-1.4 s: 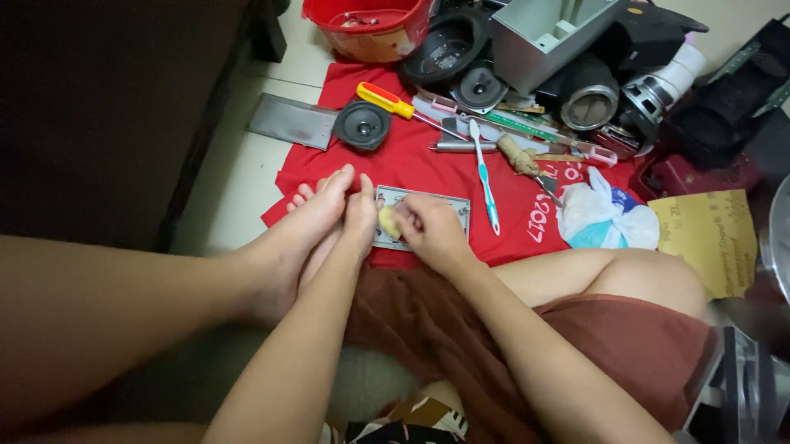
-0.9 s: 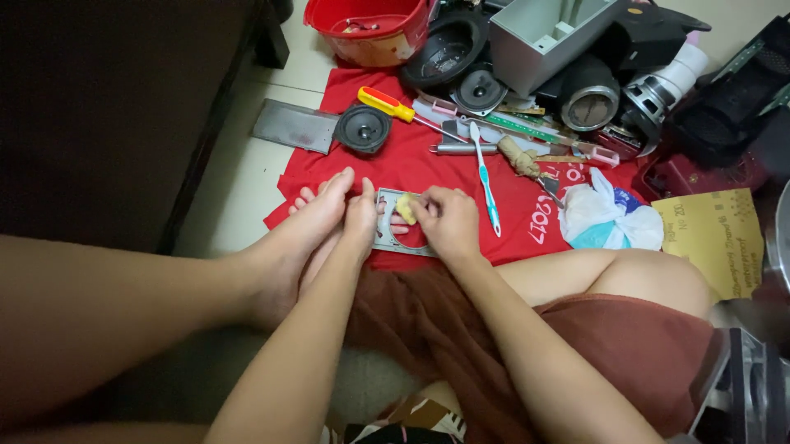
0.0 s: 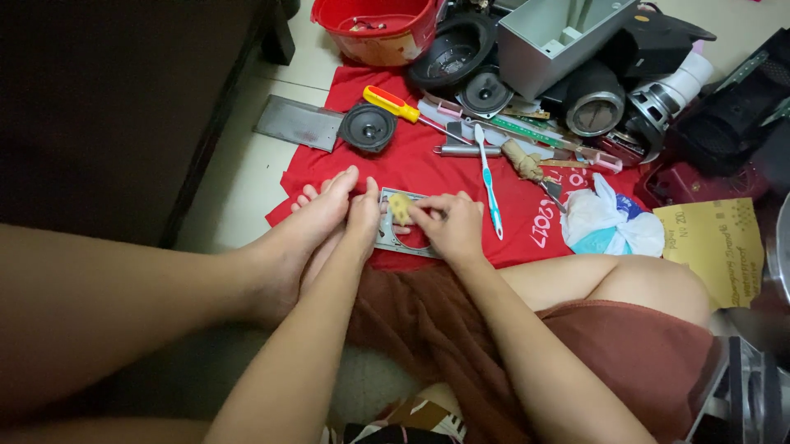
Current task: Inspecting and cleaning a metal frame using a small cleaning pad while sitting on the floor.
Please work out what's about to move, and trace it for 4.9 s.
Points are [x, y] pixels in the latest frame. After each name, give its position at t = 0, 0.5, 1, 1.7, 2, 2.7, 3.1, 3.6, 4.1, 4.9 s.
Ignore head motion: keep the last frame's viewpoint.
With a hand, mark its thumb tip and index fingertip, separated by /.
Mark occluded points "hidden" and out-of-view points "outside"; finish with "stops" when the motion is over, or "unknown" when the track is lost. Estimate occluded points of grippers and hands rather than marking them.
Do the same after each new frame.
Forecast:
small yellow cleaning pad: [400, 207] [393, 217] [396, 213] [395, 210] [400, 206] [412, 196] [401, 205] stops
left hand: [372, 175]/[393, 197] [380, 181]/[391, 198] [379, 184]/[390, 200] [385, 183]/[391, 193] stops

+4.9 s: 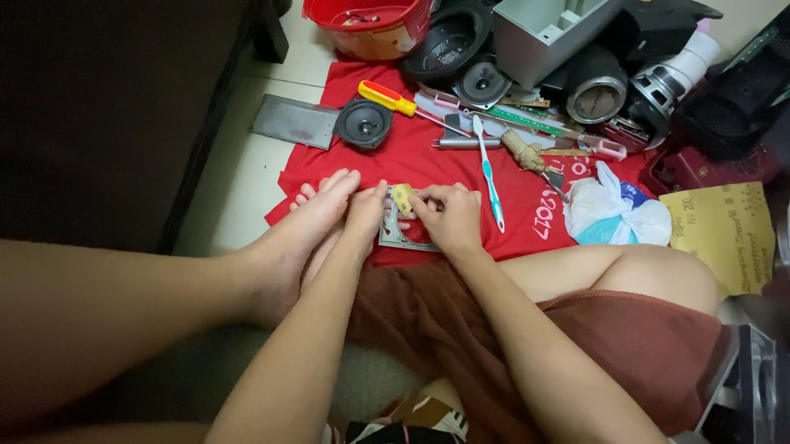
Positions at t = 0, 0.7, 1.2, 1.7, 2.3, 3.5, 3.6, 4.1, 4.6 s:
gray metal frame with round cutout: [416, 221] [416, 221] [422, 223] [432, 215] [431, 218] [444, 224] [435, 222] [431, 203] [498, 201]
small yellow cleaning pad: [402, 197] [395, 203] [395, 212] [398, 253] [467, 232] [494, 211] [534, 177] [492, 164] [492, 164]
brown towel: [506, 350] [506, 350] [506, 350] [506, 350] [506, 350] [506, 350] [506, 350] [506, 350] [490, 325]
left hand: [386, 177]/[396, 189] [387, 178]/[397, 188] [386, 181]/[397, 192] [387, 179]/[397, 191] [390, 177]/[404, 195] [403, 178]/[414, 199] [393, 177]/[406, 198] [373, 157]/[410, 183] [491, 157]/[490, 187]
right hand: [412, 201]/[416, 204] [408, 208]/[411, 206] [405, 214]/[407, 213] [414, 252]/[428, 250] [476, 228]/[486, 231] [500, 210]/[503, 211] [531, 188]/[538, 186] [479, 324]/[477, 297] [575, 221]/[520, 209]

